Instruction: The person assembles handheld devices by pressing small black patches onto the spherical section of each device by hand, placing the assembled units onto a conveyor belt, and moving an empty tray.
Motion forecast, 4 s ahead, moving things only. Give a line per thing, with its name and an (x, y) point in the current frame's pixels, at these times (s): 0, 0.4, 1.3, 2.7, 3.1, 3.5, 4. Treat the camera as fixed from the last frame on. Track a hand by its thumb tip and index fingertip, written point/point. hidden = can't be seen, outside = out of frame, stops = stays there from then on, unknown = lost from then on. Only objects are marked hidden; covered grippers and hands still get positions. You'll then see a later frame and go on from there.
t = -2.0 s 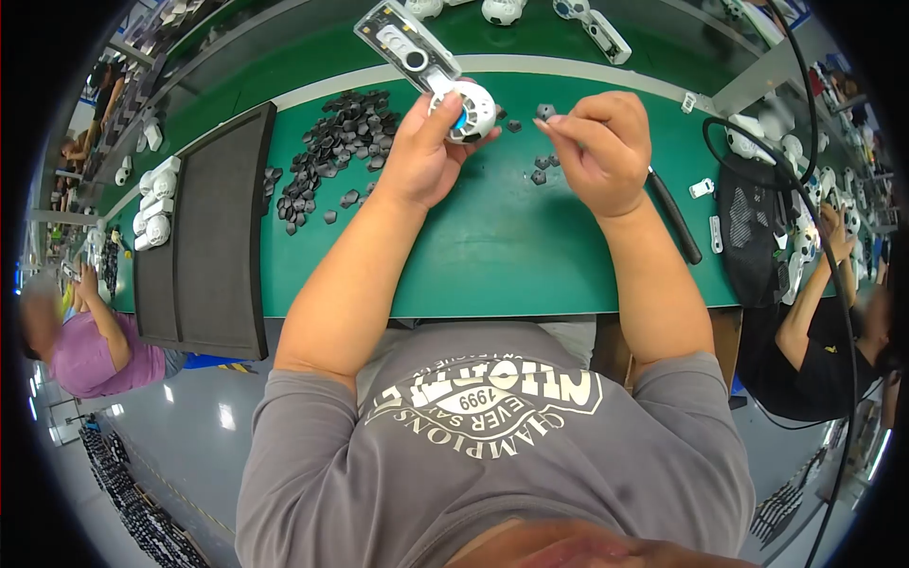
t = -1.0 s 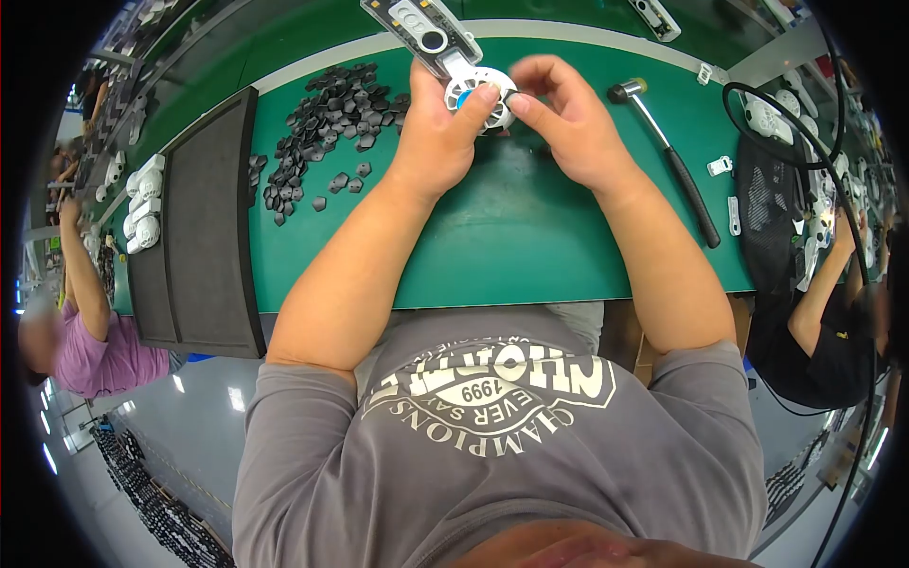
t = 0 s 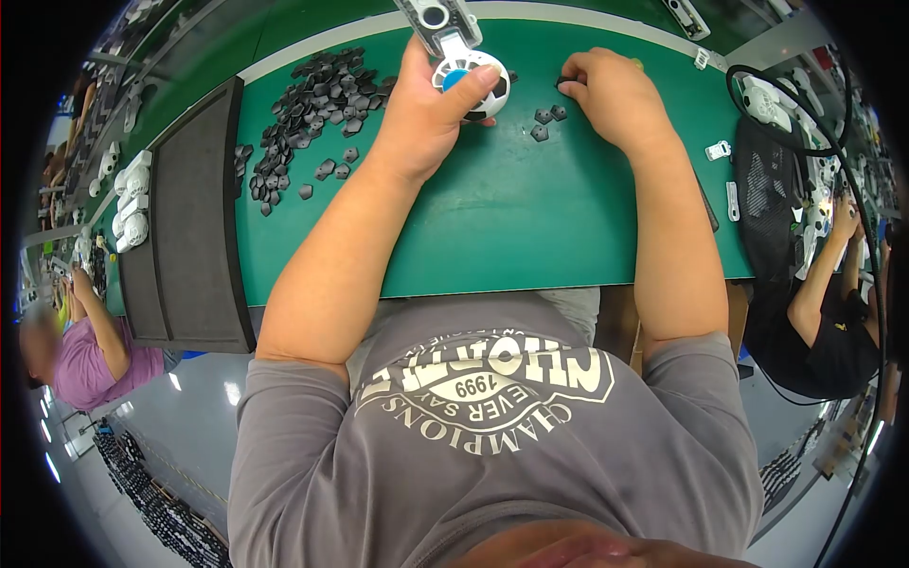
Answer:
white handheld fan with soccer-ball head: (456, 51) (460, 40) (505, 44) (433, 49) (493, 43) (519, 94) (531, 109)
black pentagon patch: (564, 81) (535, 67) (508, 86) hidden hidden hidden hidden
black pentagon patch: hidden hidden hidden (534, 112) (512, 87) (519, 92) (518, 114)
left hand: (496, 68)/(467, 36) (503, 79)/(485, 53) (520, 107)/(505, 57) (457, 44)/(460, 43) (498, 87)/(466, 56) (526, 133)/(510, 93) (536, 138)/(518, 104)
right hand: (571, 78)/(581, 69) (541, 68)/(537, 63) (516, 91)/(519, 88) (536, 109)/(541, 97) (516, 105)/(518, 84) (535, 95)/(528, 83) (534, 116)/(530, 102)

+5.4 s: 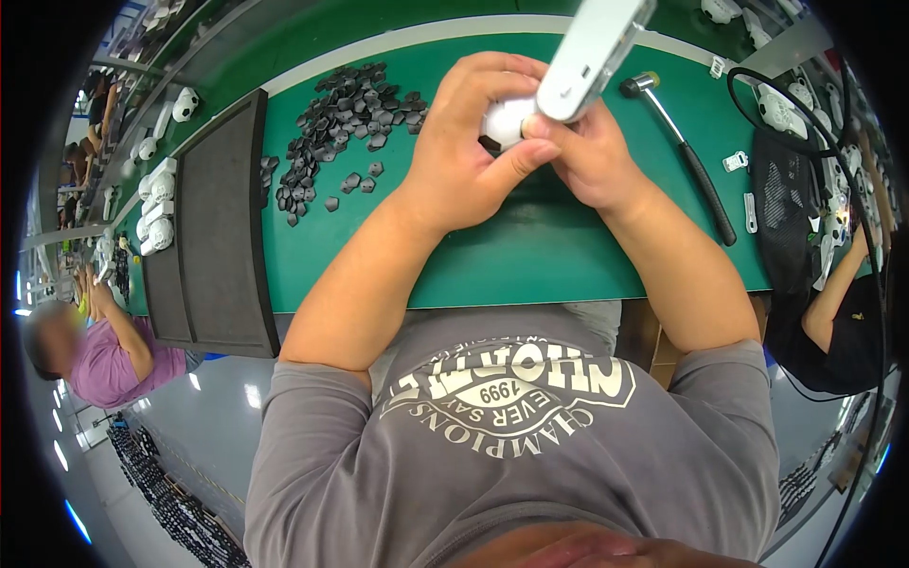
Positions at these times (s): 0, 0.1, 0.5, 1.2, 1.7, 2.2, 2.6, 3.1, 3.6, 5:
white handheld fan with soccer-ball head: (561, 82) (577, 84) (753, 106) (148, 130) stops
white handheld fan with soccer-ball head: hidden hidden hidden (146, 257) (147, 256) (136, 261) (133, 244) (139, 269) (196, 252) (436, 163)
white handheld fan with round head: hidden hidden hidden (148, 227) (148, 227) (143, 230) (149, 211) (185, 213) (219, 155) (219, 155)
left hand: (556, 143)/(536, 76) (559, 147)/(535, 86) (467, 62)/(484, 59) (269, 71)/(243, 48) (170, 231)/(152, 240) (168, 198)/(152, 209) (166, 207)/(152, 211) (212, 212)/(191, 201) (218, 245)/(193, 218) (427, 73)/(486, 98)
right hand: (528, 117)/(502, 75) (530, 117)/(501, 74) (515, 120)/(517, 90) (552, 162)/(569, 135) (535, 146)/(548, 132) (523, 132)/(536, 124) (516, 131)/(532, 123) (517, 132)/(535, 126) (540, 89)/(565, 99) (523, 98)/(536, 91)

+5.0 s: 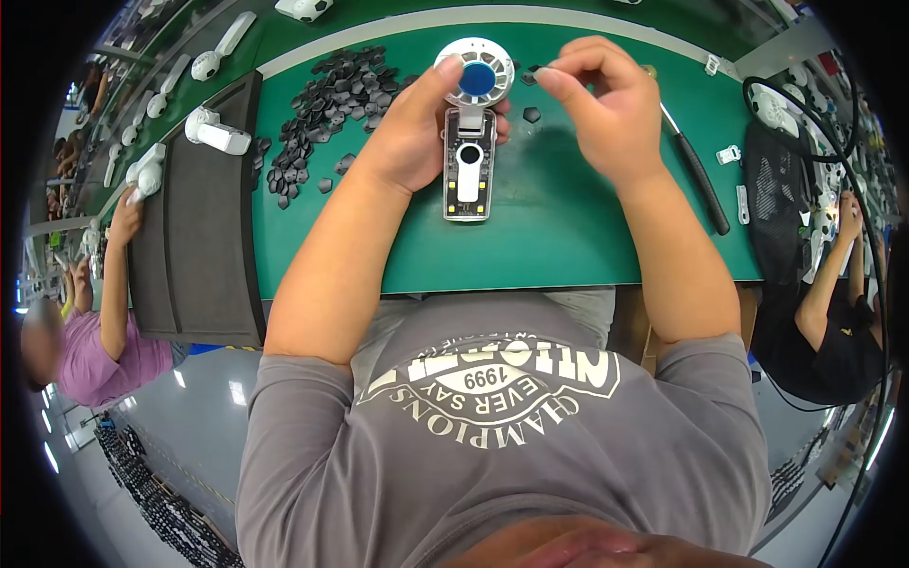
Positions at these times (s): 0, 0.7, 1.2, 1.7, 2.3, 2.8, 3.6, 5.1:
white handheld fan with soccer-ball head: (472, 125) (480, 143) (481, 156) (457, 136) (469, 149) (480, 160) (474, 166) (504, 48)
black pentagon patch: (541, 71) (517, 94) (516, 96) hidden hidden hidden hidden hidden
black pentagon patch: (531, 114) hidden hidden (530, 114) (521, 106) (527, 121) (518, 134) hidden
left hand: (450, 49)/(500, 79) (480, 64)/(513, 100) (482, 71)/(511, 104) (500, 83)/(484, 73) (518, 140)/(505, 84) (531, 166)/(511, 107) (529, 160)/(518, 108) (454, 58)/(489, 54)
right hand: (538, 80)/(551, 74) (520, 89)/(478, 58) (518, 91)/(485, 55) (536, 113)/(542, 100) (532, 107)/(541, 102) (537, 119)/(540, 114) (511, 141)/(474, 80) (544, 86)/(543, 82)

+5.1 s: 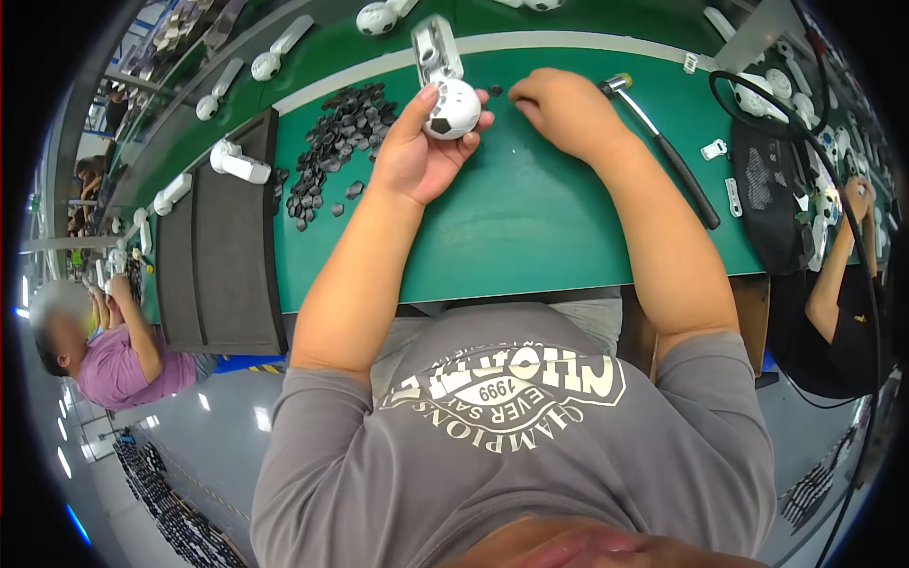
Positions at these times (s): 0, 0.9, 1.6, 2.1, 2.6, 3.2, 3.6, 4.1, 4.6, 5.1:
white handheld fan with soccer-ball head: (445, 81) (418, 96) (347, 124) (290, 138) (363, 109) (429, 99) (434, 106) (448, 112) (319, 152) (342, 137)
black pentagon patch: (514, 98) (489, 112) (452, 103) hidden hidden hidden hidden hidden hidden hidden
left hand: (431, 91)/(463, 84) (481, 112)/(451, 74) (403, 86)/(426, 63) (392, 77)/(407, 68) (448, 97)/(445, 74) (483, 124)/(475, 87) (487, 134)/(479, 92) (496, 144)/(483, 104) (369, 77)/(417, 74) (383, 78)/(429, 78)
right hand: (521, 107)/(521, 104) (485, 123)/(495, 128) (471, 104)/(464, 85) (491, 115)/(495, 105) (500, 112)/(498, 111) (496, 109)/(500, 104) (484, 115)/(483, 103) (469, 140)/(456, 119) (495, 106)/(498, 94) (493, 110)/(496, 100)

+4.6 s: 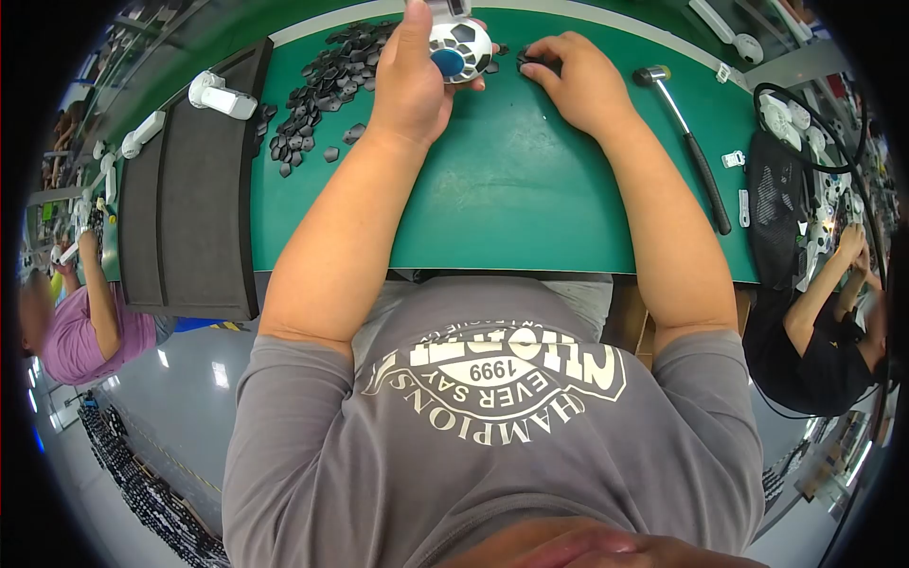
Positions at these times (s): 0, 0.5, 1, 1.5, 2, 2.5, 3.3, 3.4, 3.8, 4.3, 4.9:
white handheld fan with soccer-ball head: (454, 31) (503, 24) (504, 20) (548, 78) (588, 45) (663, 17) outside outside outside outside hidden
white handheld fan with round head: (222, 97) (222, 97) (222, 97) (222, 97) (222, 97) (222, 97) (222, 97) (222, 97) (203, 95) (486, 80) (503, 85)
black pentagon patch: (525, 60) (526, 65) (532, 55) (541, 87) (521, 72) hidden hidden hidden hidden hidden hidden
black pentagon patch: hidden hidden hidden hidden hidden hidden hidden hidden (517, 71) (558, 53) (566, 53)
left hand: (411, 4)/(465, 13) (428, 7)/(478, 20) (521, 62)/(492, 30) (552, 116)/(536, 65) (535, 89)/(521, 54) (546, 97)/(536, 49) outside outside (202, 59)/(189, 66) (470, 17)/(484, 18) (516, 34)/(511, 22)
right hand: (532, 67)/(537, 56) (530, 71)/(534, 61) (546, 69)/(547, 62) (555, 81)/(558, 68) (561, 38)/(596, 6) (512, 85)/(498, 42) (534, 74)/(537, 46) (542, 68)/(546, 47) (535, 69)/(542, 62) (561, 58)/(574, 46) (566, 57)/(577, 50)

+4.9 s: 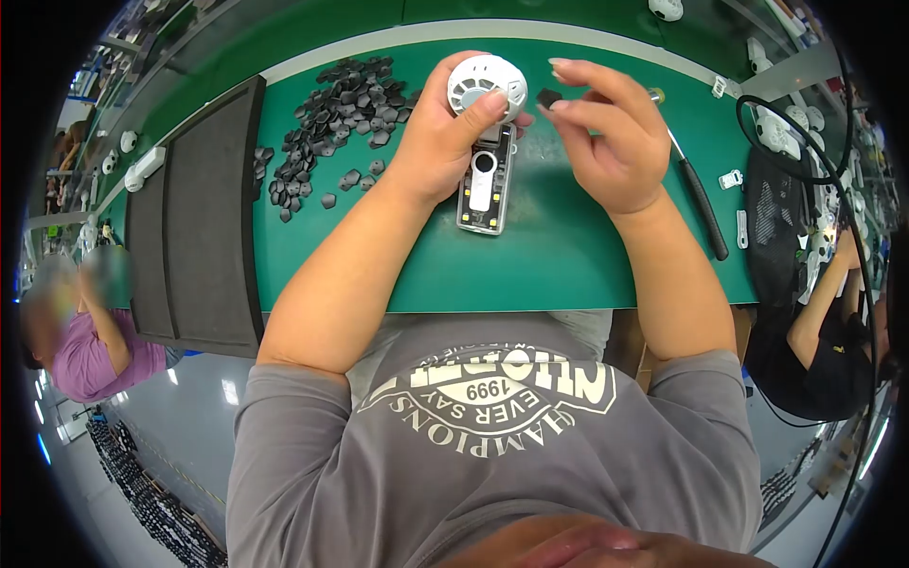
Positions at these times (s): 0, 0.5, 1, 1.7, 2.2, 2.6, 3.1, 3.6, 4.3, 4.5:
white handheld fan with round head: (486, 139) (487, 161) (492, 169) (475, 172) (479, 176) (442, 156) (457, 162) (446, 156) (470, 190) (471, 188)
black pentagon patch: (550, 98) (521, 110) (523, 110) (520, 119) (515, 110) (427, 53) hidden hidden hidden hidden
black pentagon patch: hidden hidden hidden hidden hidden (504, 114) (519, 140) (520, 113) (527, 137) (524, 135)
left hand: (497, 81)/(495, 61) (507, 96)/(503, 78) (515, 103)/(510, 85) (515, 106)/(506, 83) (465, 68)/(499, 72) (376, 45)/(432, 54) (490, 77)/(481, 79) (485, 78)/(479, 80) (529, 168)/(514, 112) (529, 165)/(515, 114)
right hand: (550, 100)/(560, 95) (526, 117)/(533, 110) (528, 101)/(493, 64) (520, 113)/(487, 71) (525, 112)/(491, 70) (511, 114)/(510, 97) (528, 137)/(535, 126) (530, 129)/(530, 118) (533, 142)/(542, 137) (520, 140)/(516, 111)

